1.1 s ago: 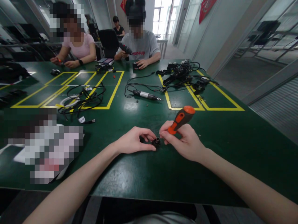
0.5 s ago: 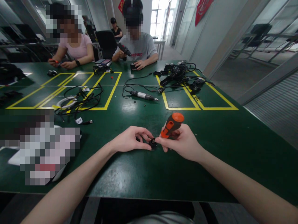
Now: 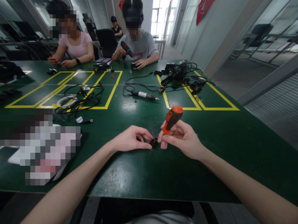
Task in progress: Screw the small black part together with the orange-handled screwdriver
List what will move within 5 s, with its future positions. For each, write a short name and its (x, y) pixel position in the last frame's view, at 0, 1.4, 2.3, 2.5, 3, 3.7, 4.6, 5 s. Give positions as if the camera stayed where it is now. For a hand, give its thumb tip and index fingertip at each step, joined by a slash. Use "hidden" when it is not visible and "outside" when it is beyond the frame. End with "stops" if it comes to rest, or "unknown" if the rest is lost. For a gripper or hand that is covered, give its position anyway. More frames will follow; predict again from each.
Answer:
orange-handled screwdriver: (170, 122) (174, 124) (174, 125) (178, 127) (177, 126) (179, 126) (176, 127) (179, 130)
left hand: (163, 150)/(164, 143) (164, 153)/(160, 145) (162, 154)/(170, 138) (165, 155)/(164, 142) (165, 153)/(166, 142) (165, 154)/(168, 141) (166, 154)/(164, 145) (165, 153)/(166, 143)
right hand: (170, 140)/(169, 135) (173, 137)/(171, 142) (173, 138)/(170, 140) (172, 140)/(173, 140) (175, 139)/(172, 138) (173, 138)/(174, 139) (174, 139)/(172, 142) (171, 142)/(174, 143)

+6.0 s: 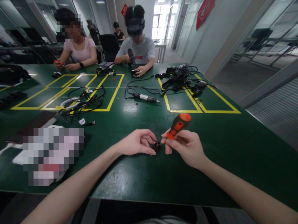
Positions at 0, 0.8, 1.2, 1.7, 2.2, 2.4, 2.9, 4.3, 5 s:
orange-handled screwdriver: (176, 128) (177, 125) (180, 134) (179, 135) (179, 135) (172, 128) (165, 120) (165, 118) (169, 118)
small black part: (157, 147) (156, 145) (157, 146) (156, 145) (154, 144) (152, 142) stops
left hand: (167, 157)/(166, 144) (169, 155)/(166, 146) (168, 155)/(168, 145) (168, 153)/(168, 144) (166, 152)/(168, 143) (166, 149)/(168, 142) (165, 144)/(166, 137) (163, 148)/(162, 140) (162, 148)/(162, 140)
right hand: (172, 141)/(173, 142) (178, 138)/(174, 139) (173, 143)/(177, 145) (174, 143)/(175, 144) (172, 143)/(175, 144) (175, 136)/(172, 143) (169, 129)/(170, 136) (168, 131)/(168, 131) (168, 133)/(169, 130)

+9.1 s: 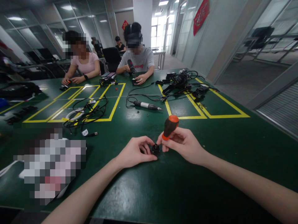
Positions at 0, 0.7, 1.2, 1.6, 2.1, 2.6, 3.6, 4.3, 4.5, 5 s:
orange-handled screwdriver: (169, 130) (167, 132) (168, 132) (169, 134) (170, 130) (171, 130) (174, 130) (169, 133) (168, 127) (170, 123)
left hand: (167, 160)/(165, 149) (167, 158)/(166, 149) (167, 158)/(165, 150) (168, 157)/(166, 149) (167, 158)/(166, 149) (166, 159)/(164, 148) (169, 158)/(167, 148) (170, 160)/(167, 149) (168, 159)/(168, 144) (164, 154)/(166, 141)
right hand: (169, 142)/(171, 143) (170, 143)/(171, 146) (170, 144)/(171, 144) (168, 147)/(171, 145) (169, 144)/(171, 143) (170, 144)/(171, 142) (172, 142)/(172, 142) (171, 143)/(171, 145) (173, 140)/(170, 142) (174, 137)/(171, 142)

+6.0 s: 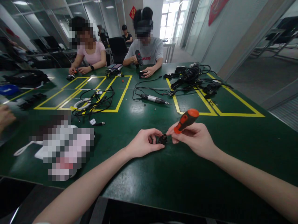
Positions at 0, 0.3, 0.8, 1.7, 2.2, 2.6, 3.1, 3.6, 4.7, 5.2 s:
orange-handled screwdriver: (183, 123) (183, 121) (177, 117) (182, 123) (177, 119) (185, 121) (186, 122) (187, 123) (184, 120) (187, 122)
left hand: (174, 148)/(174, 139) (173, 148)/(174, 140) (173, 148)/(174, 138) (173, 148)/(173, 140) (173, 147)/(173, 140) (174, 149)/(173, 142) (174, 150)/(171, 145) (175, 151)/(170, 144) (174, 150)/(172, 143) (173, 150)/(170, 144)
right hand: (179, 135)/(180, 137) (180, 135)/(179, 132) (181, 132)/(177, 133) (177, 137)/(182, 135) (180, 134)/(179, 126) (182, 132)/(176, 130) (183, 137)/(177, 132) (183, 137)/(183, 141) (179, 133)/(175, 131) (178, 133)/(175, 133)

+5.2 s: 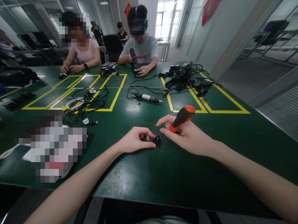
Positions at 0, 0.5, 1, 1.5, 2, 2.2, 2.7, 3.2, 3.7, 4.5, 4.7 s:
orange-handled screwdriver: (179, 120) (174, 121) (171, 121) (174, 122) (176, 122) (173, 118) (177, 117) (175, 122) (179, 125) (174, 120) (177, 121)
left hand: (167, 147)/(164, 142) (165, 148)/(168, 137) (167, 148)/(165, 141) (167, 148)/(167, 140) stops
right hand: (171, 130)/(168, 130) (171, 135)/(175, 135) (172, 140)/(172, 131) (172, 140)/(175, 136) (172, 140)/(174, 136) (172, 137)/(172, 133) (171, 139)/(175, 133) (172, 142)/(175, 136) (174, 142)/(174, 131) (173, 139)/(172, 130) (172, 140)/(174, 134)

